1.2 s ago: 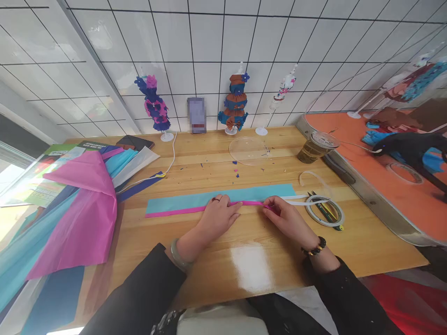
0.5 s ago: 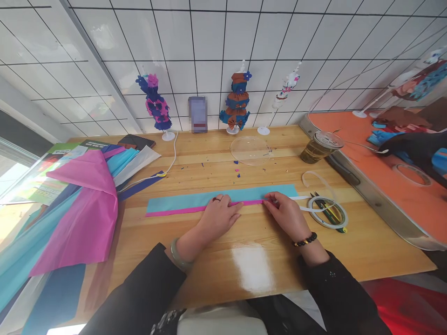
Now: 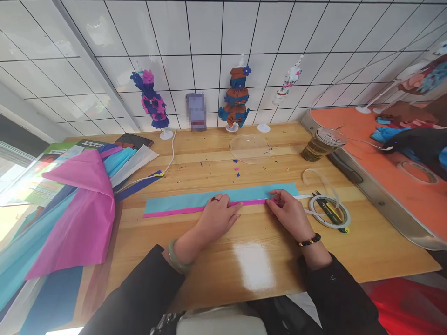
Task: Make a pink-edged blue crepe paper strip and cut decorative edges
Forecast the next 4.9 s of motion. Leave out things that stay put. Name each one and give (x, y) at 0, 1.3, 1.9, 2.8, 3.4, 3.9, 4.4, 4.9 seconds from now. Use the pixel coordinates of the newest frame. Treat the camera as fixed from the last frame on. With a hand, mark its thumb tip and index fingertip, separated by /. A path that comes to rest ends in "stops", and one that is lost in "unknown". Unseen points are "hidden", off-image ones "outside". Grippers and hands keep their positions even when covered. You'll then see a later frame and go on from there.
left hand: (239, 215)/(242, 206) (244, 219)/(242, 205) (264, 222)/(254, 202) (163, 228)/(161, 214) (147, 213)/(142, 213) (145, 214)/(143, 214) (144, 216)/(143, 216) (192, 210)/(191, 206)

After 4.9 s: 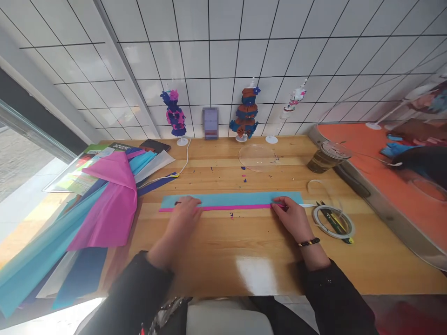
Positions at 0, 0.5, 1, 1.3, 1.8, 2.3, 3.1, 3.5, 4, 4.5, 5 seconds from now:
left hand: (201, 207)/(201, 204) (271, 213)/(269, 211) (273, 211)/(269, 209) (280, 207)/(275, 206) (278, 207)/(276, 206) (276, 203)/(274, 204) (271, 201)/(273, 197) stops
right hand: (274, 205)/(274, 203) (283, 199)/(278, 200) (298, 197)/(292, 192) (299, 199)/(296, 194) (292, 205)/(293, 198) (295, 203)/(295, 198) (305, 204)/(308, 208) (308, 208)/(303, 197) (262, 242)/(251, 226) (288, 224)/(279, 214) (299, 208)/(299, 211)

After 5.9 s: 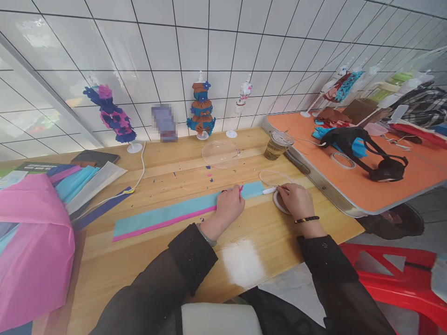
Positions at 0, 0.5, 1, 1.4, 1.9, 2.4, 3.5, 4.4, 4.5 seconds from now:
white tape roll: (286, 200) (288, 200) (289, 196) (291, 192) (287, 187) stops
right hand: (280, 189)/(281, 191) (290, 186)/(291, 188) (278, 201)/(270, 190) (269, 202)/(265, 190) (264, 193)/(268, 186) (272, 189)/(272, 192) (252, 189)/(253, 181) (257, 194)/(254, 186) (258, 194)/(254, 186)

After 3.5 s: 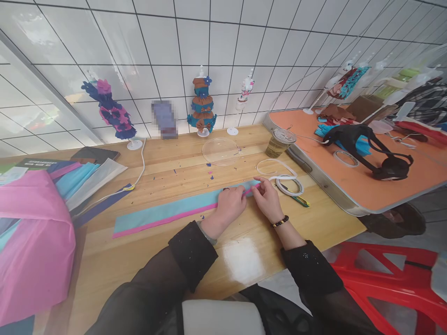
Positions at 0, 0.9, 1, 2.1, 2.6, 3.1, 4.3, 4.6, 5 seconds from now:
left hand: (243, 197)/(242, 195) (242, 198)/(243, 193) (243, 198)/(244, 193) (246, 199)/(246, 194) (249, 202)/(248, 195) (253, 207)/(252, 195) (254, 207)/(252, 196) (253, 207)/(250, 199) (255, 207)/(252, 196)
right hand: (253, 187)/(254, 179) (258, 192)/(255, 184) (258, 192)/(255, 184) (258, 193)/(256, 183) (258, 193)/(256, 183) (258, 192)/(259, 181) (258, 203)/(253, 189) (261, 203)/(259, 190) (262, 204)/(255, 190)

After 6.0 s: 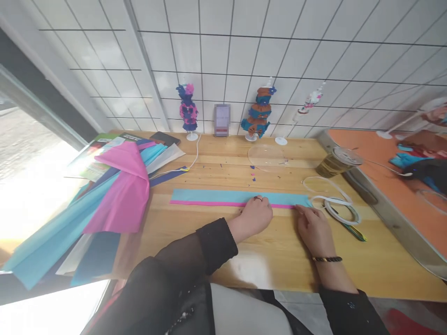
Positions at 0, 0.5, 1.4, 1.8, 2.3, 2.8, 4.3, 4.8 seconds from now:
light blue crepe paper strip: (239, 197) (239, 197) (237, 197) (239, 196) (235, 197) (238, 197) hidden (250, 192)
narrow pink paper strip: (233, 205) (233, 205) (232, 204) (234, 204) (231, 204) (234, 204) hidden (299, 198)
yellow and black thread snips: (351, 228) (351, 228) (351, 228) (351, 228) (351, 228) (351, 228) (340, 217) (364, 230)
left hand: (270, 216)/(265, 210) (212, 217)/(207, 211) (181, 195)/(180, 186) (185, 196)/(181, 196) (178, 201)/(176, 200) (177, 200)/(174, 201) unknown
right hand: (302, 218)/(295, 207) (301, 219)/(295, 208) (312, 216)/(314, 211) (311, 215)/(312, 210) (309, 216)/(310, 210) (313, 215)/(313, 209) (346, 229)/(344, 219) (372, 246)/(366, 232)

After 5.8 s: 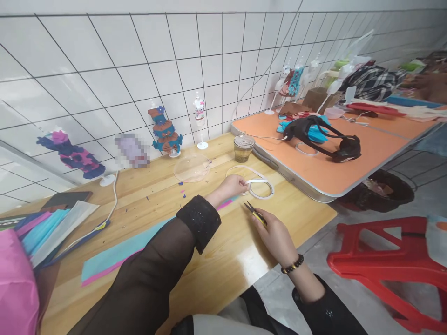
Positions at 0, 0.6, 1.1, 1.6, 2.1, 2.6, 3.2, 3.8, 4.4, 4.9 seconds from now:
narrow pink paper strip: (136, 254) (136, 254) (136, 254) (136, 254) (136, 254) (136, 254) (136, 254) (159, 243) (175, 233) (175, 233)
white tape roll: (261, 189) (261, 189) (261, 189) (261, 189) (261, 189) (261, 189) (261, 189) (262, 188) (272, 184) (272, 184)
yellow and black thread snips: (256, 214) (246, 206) (245, 202) (244, 202) (244, 201) (245, 200) (261, 225) (267, 223) (264, 222) (269, 205)
left hand: (250, 190)/(247, 190) (252, 190)/(248, 190) (251, 189)/(248, 189) (251, 188)/(247, 189) (251, 188)/(248, 188) (252, 185)/(250, 184) (196, 194)/(196, 184) (124, 248)/(126, 239) (183, 218)/(187, 209) (244, 186)/(246, 188)
right hand: (255, 218)/(254, 211) (248, 204)/(251, 217) (246, 199)/(248, 213) (246, 198)/(247, 213) (246, 199)/(247, 213) (246, 197)/(246, 214) (260, 227)/(260, 229) (263, 198)/(264, 199) (273, 236)/(266, 226) (274, 210)/(272, 204)

